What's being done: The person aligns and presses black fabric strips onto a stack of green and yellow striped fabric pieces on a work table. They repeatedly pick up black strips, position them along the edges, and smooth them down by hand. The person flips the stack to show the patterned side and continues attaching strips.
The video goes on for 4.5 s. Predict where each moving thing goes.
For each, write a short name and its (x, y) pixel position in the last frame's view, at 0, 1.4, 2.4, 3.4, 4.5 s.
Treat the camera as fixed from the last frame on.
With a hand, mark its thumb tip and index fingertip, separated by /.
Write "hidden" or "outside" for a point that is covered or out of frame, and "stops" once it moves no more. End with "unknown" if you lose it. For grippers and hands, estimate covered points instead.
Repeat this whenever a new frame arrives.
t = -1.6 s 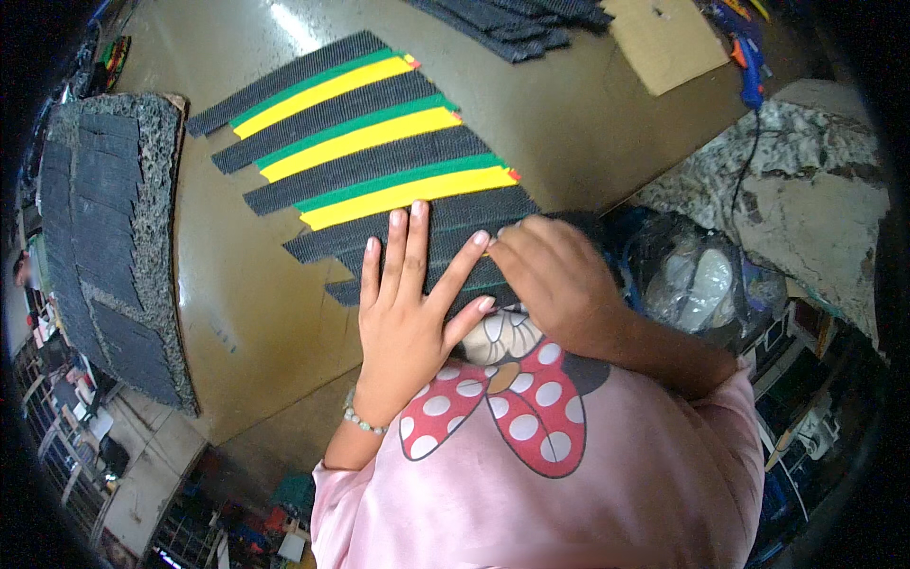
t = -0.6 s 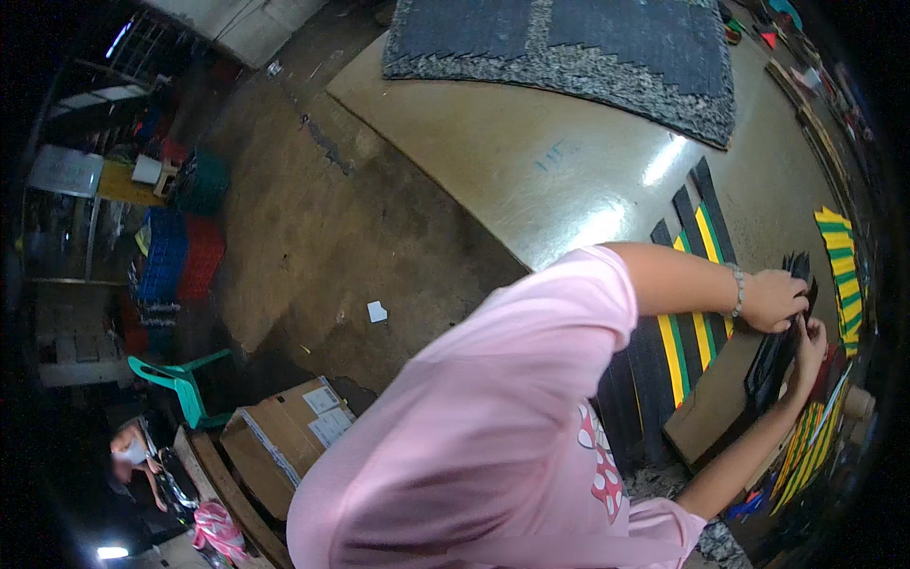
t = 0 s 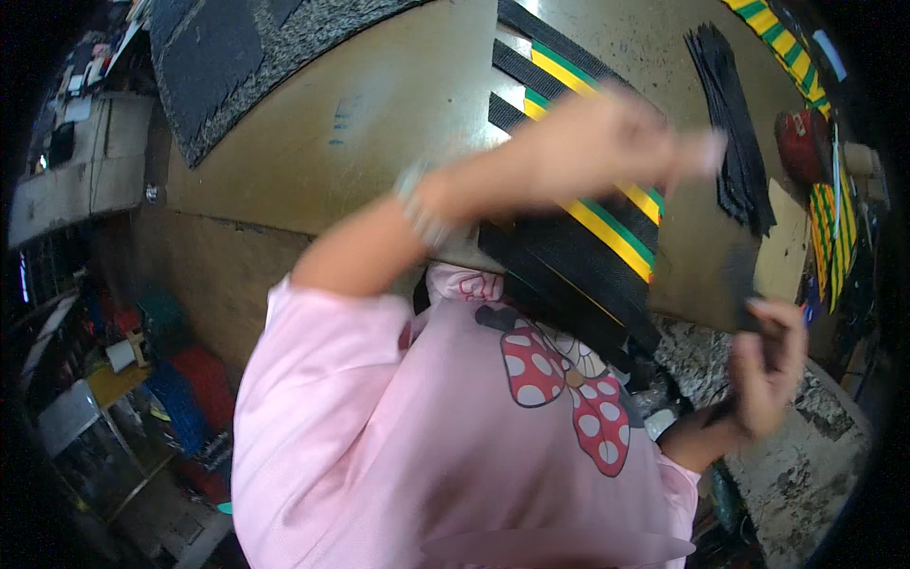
black, green and yellow striped fabric panel: (576, 213) (572, 161) stops
black webbing strip: (745, 302) (580, 213) (574, 214) stops
left hand: (695, 170)/(666, 166) (515, 171)/(514, 135) (505, 187)/(518, 152) (505, 186)/(522, 153) (515, 176)/(521, 150)
right hand: (747, 340)/(759, 306) (560, 195)/(571, 216) (557, 221)/(581, 215) (557, 191)/(561, 197) (553, 196)/(562, 199)

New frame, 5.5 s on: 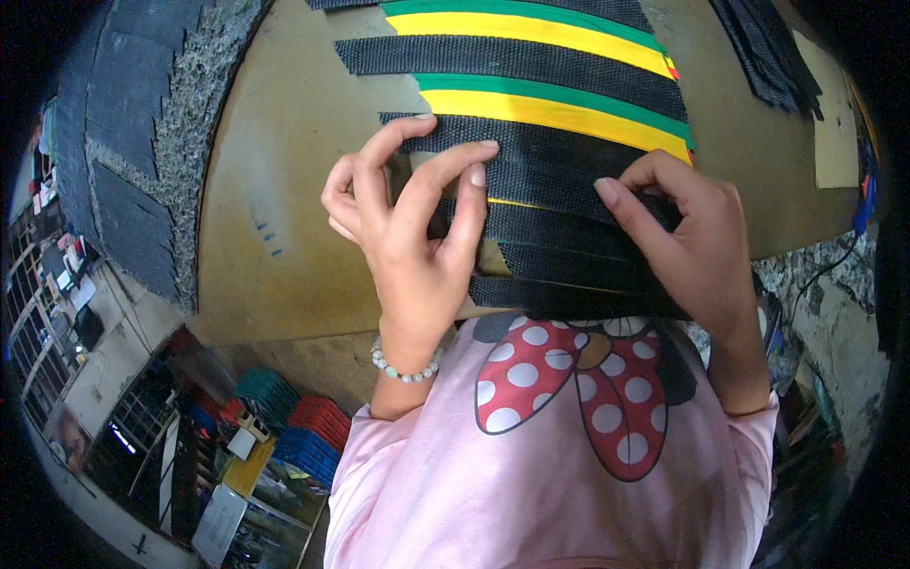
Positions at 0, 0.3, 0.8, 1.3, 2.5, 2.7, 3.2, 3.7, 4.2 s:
left hand: (471, 179)/(481, 156) (469, 195)/(509, 174) (470, 185)/(511, 177) (465, 191)/(499, 177) (538, 235)/(592, 191) (534, 235)/(592, 191) (590, 247)/(626, 193) (588, 249)/(634, 197) (585, 245)/(635, 194)
right hand: (606, 188)/(628, 192) (599, 194)/(620, 196) (597, 197)/(620, 193) (590, 191)/(617, 189) (646, 204)/(672, 202) (645, 203)/(671, 200) (648, 204)/(682, 203) (679, 214)/(700, 221) (675, 207)/(703, 215)

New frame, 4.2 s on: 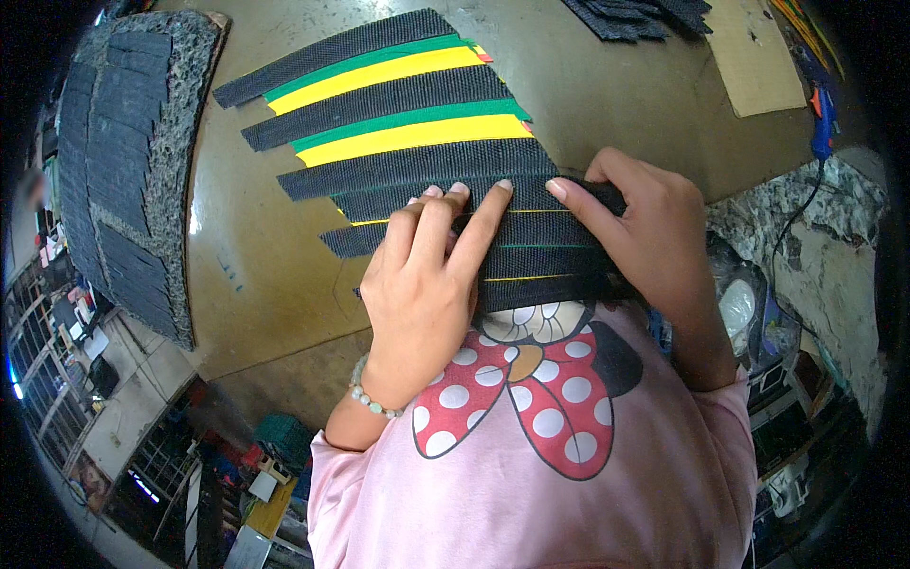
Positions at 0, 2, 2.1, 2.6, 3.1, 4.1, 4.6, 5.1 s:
black, green and yellow striped fabric panel: (427, 165) (445, 162) (445, 162) (445, 162) (427, 167) (424, 177) (423, 180) (421, 184)
black webbing strip: (481, 195) (451, 223) stops
black webbing strip: hidden hidden (845, 404) (425, 197) (395, 150) (391, 154) (394, 158) (396, 163)
left hand: (463, 245)/(497, 186) outside outside (357, 215)/(358, 219) (316, 171)/(305, 170) (323, 169)/(304, 149) (321, 175)/(315, 152) (327, 192)/(329, 157)

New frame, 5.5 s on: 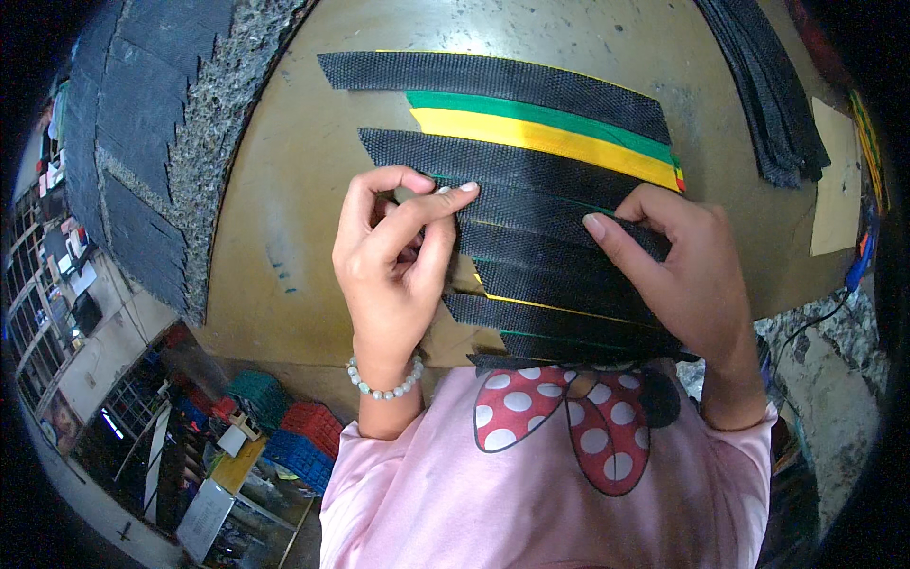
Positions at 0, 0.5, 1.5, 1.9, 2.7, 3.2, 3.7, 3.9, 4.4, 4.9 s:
black, green and yellow striped fabric panel: (526, 220) (524, 222) (520, 223) (519, 223) (533, 227) (537, 221) (540, 223) (542, 222) (565, 225) (564, 226)
black webbing strip: (552, 218) (547, 215) (546, 212) (546, 212) (560, 213) (569, 214) (574, 215) (579, 215) (599, 219) (600, 219)
left hand: (439, 215)/(463, 184) (436, 212)/(456, 186) (432, 206)/(453, 181) (431, 207)/(454, 180) (509, 263)/(553, 210) (510, 274)/(580, 215) (519, 264)/(584, 214) (545, 269)/(593, 215) (576, 281)/(619, 220) (579, 278)/(628, 221)
right hand: (597, 223)/(623, 232) (591, 226)/(624, 232) (592, 218)/(621, 224) (593, 220)/(622, 223) (585, 211)/(624, 211) (644, 227)/(667, 222) (641, 226)/(668, 223) (638, 223)/(670, 221) (678, 235)/(696, 234) (675, 232)/(692, 231)

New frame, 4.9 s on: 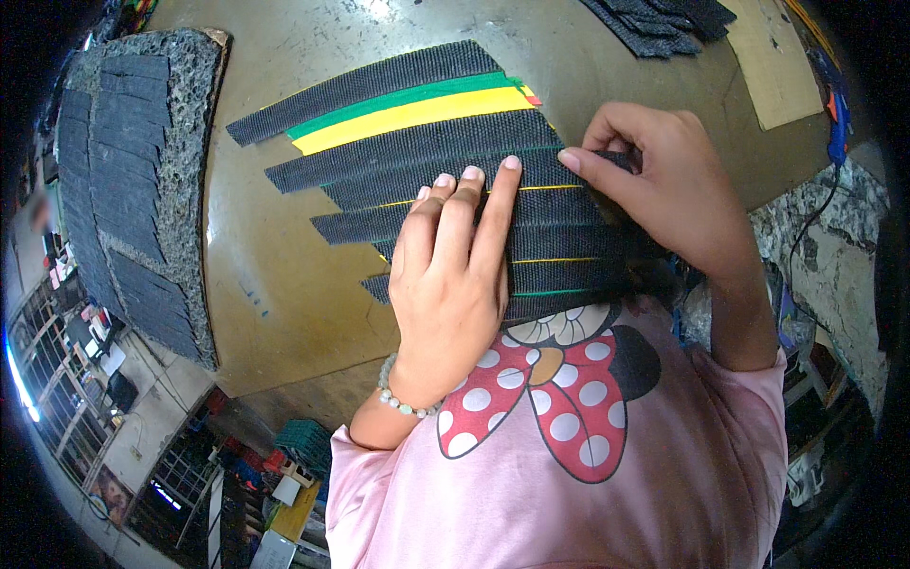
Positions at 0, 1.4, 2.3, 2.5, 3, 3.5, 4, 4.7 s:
black, green and yellow striped fabric panel: (455, 192) (490, 244) (490, 244) (490, 244) (490, 244) (455, 242) (444, 241) (441, 240)
black webbing strip: (481, 172) (512, 223) (512, 223) (512, 223) (512, 223) hidden hidden hidden
black webbing strip: hidden outside outside hidden (562, 225) (428, 202) stops
left hand: (485, 236)/(507, 164) outside outside outside (475, 226)/(474, 178) (356, 216)/(341, 202) (360, 213)/(339, 193) (365, 213)/(339, 194)
right hand: (568, 156)/(596, 151) outside outside unknown

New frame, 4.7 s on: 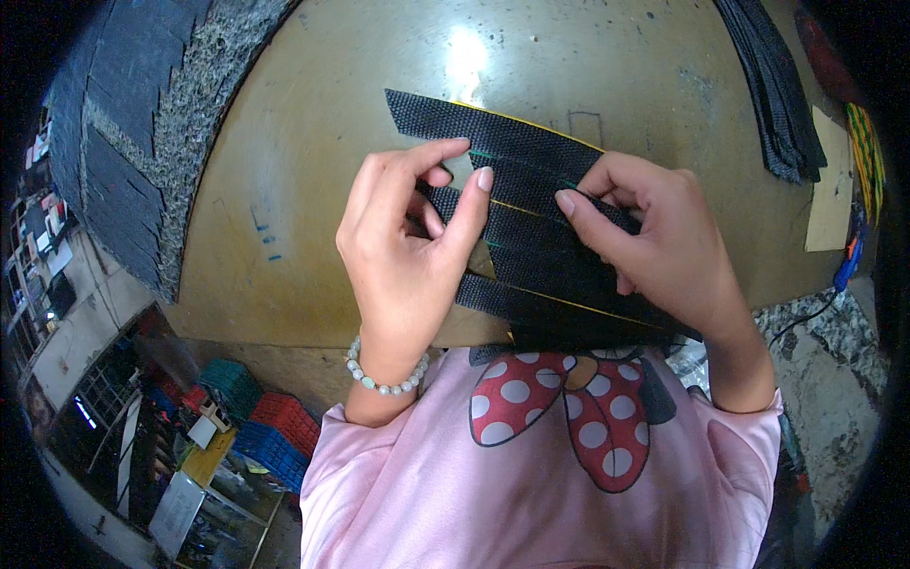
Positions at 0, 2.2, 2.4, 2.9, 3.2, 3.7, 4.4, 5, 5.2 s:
black webbing strip: (557, 199) (582, 214) (582, 215) (581, 215) (583, 214) (601, 221) (605, 221) (605, 214) (608, 213)
left hand: (477, 179)/(459, 146) (574, 282)/(566, 178) (571, 285)/(562, 180) unknown
right hand: (566, 198)/(585, 213) (622, 227)/(651, 226) (642, 235)/(665, 233) (639, 231)/(662, 233) (636, 228)/(662, 229) (676, 246)/(693, 248) (673, 242)/(691, 246) (674, 237)/(693, 244) (674, 236)/(698, 244)

